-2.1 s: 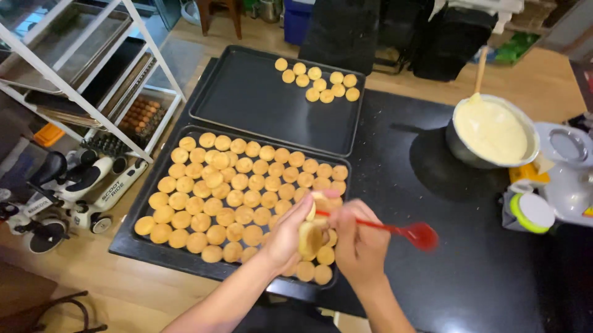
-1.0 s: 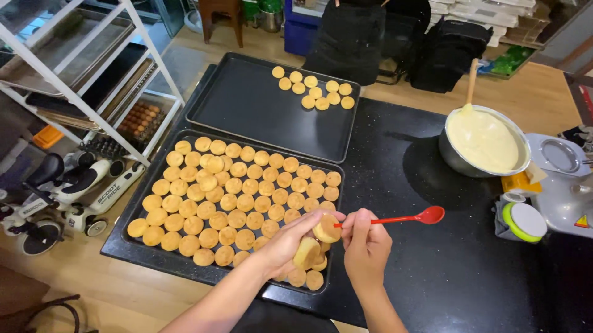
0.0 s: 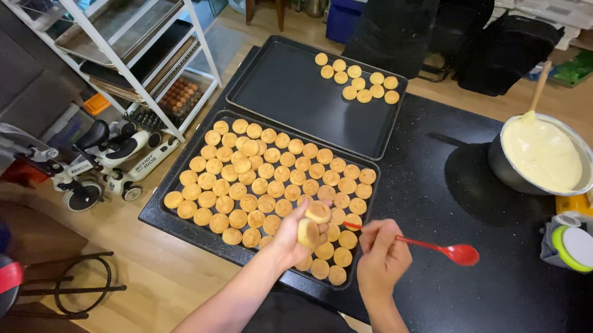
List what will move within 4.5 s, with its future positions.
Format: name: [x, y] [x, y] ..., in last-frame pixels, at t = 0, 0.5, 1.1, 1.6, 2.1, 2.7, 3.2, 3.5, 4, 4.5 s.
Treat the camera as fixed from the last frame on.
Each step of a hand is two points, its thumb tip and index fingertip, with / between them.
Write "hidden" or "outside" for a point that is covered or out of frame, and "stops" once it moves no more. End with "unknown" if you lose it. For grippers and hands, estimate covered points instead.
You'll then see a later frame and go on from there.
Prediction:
red long-handled plastic spoon: [419, 243] [376, 235] [377, 214] [365, 208] [389, 213] [431, 211] [421, 192] [429, 172] [432, 223] [423, 221]
small round golden cake: [318, 212] [323, 206] [245, 181] stops
small round golden cake: [309, 233] [318, 230] [328, 229] hidden hidden hidden hidden [253, 173] stops
small round golden cake: [327, 71] [327, 71] [327, 71] [327, 71] [327, 71] [325, 69] [335, 108] [346, 149] [374, 190] [383, 205]
small round golden cake: [341, 78] [341, 78] [341, 78] [341, 78] [341, 78] [341, 78] [335, 117] [333, 181] [360, 223] [369, 233]
left hand: [308, 197]/[330, 204] [309, 194]/[331, 197] [325, 199]/[332, 202] [326, 201]/[327, 221] [275, 171]/[257, 165] [338, 92]/[339, 70] [340, 92]/[342, 93] [337, 144]/[354, 148] [360, 177]/[381, 185] [372, 192]/[386, 197]
right hand: [390, 225]/[363, 238] [343, 225]/[327, 237] [349, 207]/[332, 221] [343, 208]/[337, 226] [370, 202]/[352, 212] [416, 197]/[395, 203] [403, 180]/[383, 186] [403, 155]/[379, 172] [405, 197]/[383, 204] [401, 206]/[382, 215]

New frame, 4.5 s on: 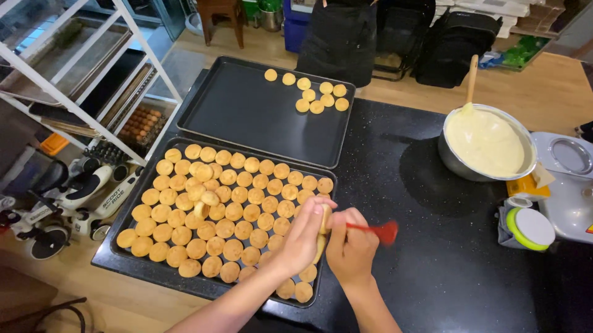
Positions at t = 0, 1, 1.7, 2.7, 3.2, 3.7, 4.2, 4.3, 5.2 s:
red long-handled plastic spoon: [366, 228] [345, 252] [353, 222] [374, 230] [389, 194] [378, 250] [374, 235] [389, 225] [353, 263]
small round golden cake: [324, 218] [309, 209] hidden hidden [238, 164] stops
small round golden cake: [320, 246] [303, 238] hidden hidden [227, 201] stops
small round golden cake: [271, 75] [271, 75] [271, 75] [289, 133] [304, 181] [334, 211] [337, 240] [335, 238] [314, 221]
small round golden cake: [289, 79] [289, 79] [289, 79] [293, 93] [292, 196] [324, 243] [330, 266] [327, 263] [309, 254]
left hand: [316, 205]/[334, 207] [298, 196]/[320, 200] [256, 177]/[250, 181] [300, 99]/[293, 89] [294, 163]/[317, 175] [327, 197]/[345, 203] [336, 213]/[345, 226] [332, 212]/[345, 226] [301, 202]/[320, 209]
right hand: [342, 216]/[328, 227] [316, 235]/[310, 248] [333, 211]/[319, 232] [364, 216]/[343, 229] [361, 177]/[337, 193] [352, 220]/[339, 226] [352, 224]/[344, 239] [361, 222]/[346, 237] [325, 250]/[317, 258]

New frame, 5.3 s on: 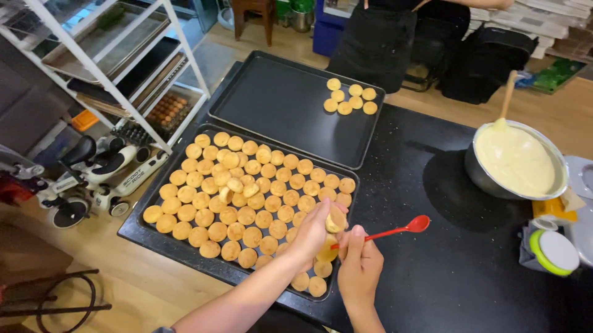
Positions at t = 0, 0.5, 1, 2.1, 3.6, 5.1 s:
red long-handled plastic spoon: [385, 234] [365, 225] [360, 229] [343, 247] [413, 242] [462, 275]
small round golden cake: [335, 220] [324, 210] [316, 202] [307, 205] hidden [284, 204]
small round golden cake: [327, 248] [317, 240] [313, 228] [316, 229] hidden [277, 219]
small round golden cake: [331, 105] [331, 105] [331, 105] [331, 105] [330, 113] [379, 270]
small round golden cake: [345, 108] [345, 108] [345, 108] [345, 108] [344, 115] [393, 240]
left hand: [326, 199]/[345, 213] [316, 192]/[333, 203] [306, 190]/[322, 199] [310, 196]/[315, 205] [350, 123]/[345, 111] [379, 220]/[404, 231]
right hand: [359, 230]/[342, 257] [339, 224]/[324, 244] [333, 222]/[318, 236] [324, 231]/[316, 234] [399, 226]/[378, 229] [422, 245]/[395, 253]

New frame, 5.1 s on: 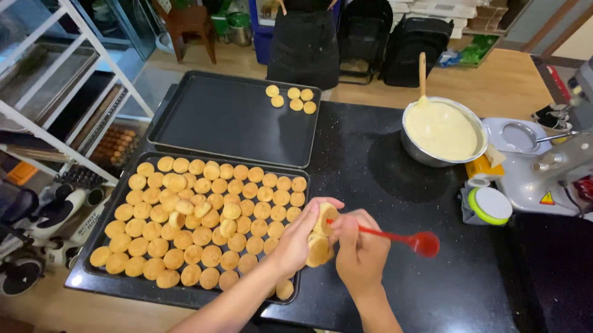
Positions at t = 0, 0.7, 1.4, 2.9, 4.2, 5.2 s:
red long-handled plastic spoon: [389, 236] [375, 214] [345, 226] [369, 227] [378, 229] [348, 245]
small round golden cake: [317, 250] [312, 243] [300, 234] hidden [244, 231] [244, 231]
small round golden cake: [325, 219] [317, 217] [303, 210] hidden hidden hidden
small round golden cake: [277, 101] [277, 101] [277, 101] [286, 105] [318, 210] [305, 204]
small round golden cake: [296, 105] [296, 105] [296, 105] [299, 110] [304, 242] [298, 235]
left hand: [316, 204]/[341, 210] [309, 203]/[329, 202] [297, 200]/[316, 199] [305, 116]/[299, 110] [311, 193]/[336, 207] [293, 190]/[320, 200]
right hand: [351, 217]/[332, 231] [349, 204]/[330, 222] [320, 224]/[310, 244] [354, 215]/[332, 228] [343, 211]/[327, 218] [318, 231]/[303, 242]

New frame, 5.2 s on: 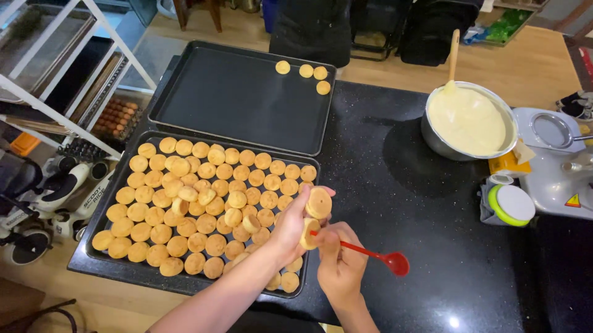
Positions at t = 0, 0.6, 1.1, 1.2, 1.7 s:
red long-handled plastic spoon: [363, 251] [357, 250] [351, 243] [339, 249] [328, 243]
small round golden cake: [318, 203] [303, 198] [301, 200] [301, 199] [292, 201]
small round golden cake: [309, 234] [300, 227] [299, 225] [300, 222] [292, 219]
left hand: [305, 184]/[333, 196] [288, 182]/[314, 190] [289, 184]/[299, 189] [288, 185]/[291, 187] [278, 191]/[289, 202]
right hand: [332, 235]/[314, 243] [328, 230]/[309, 243] [326, 226]/[305, 240] [317, 226]/[301, 235] [304, 222]/[293, 226]

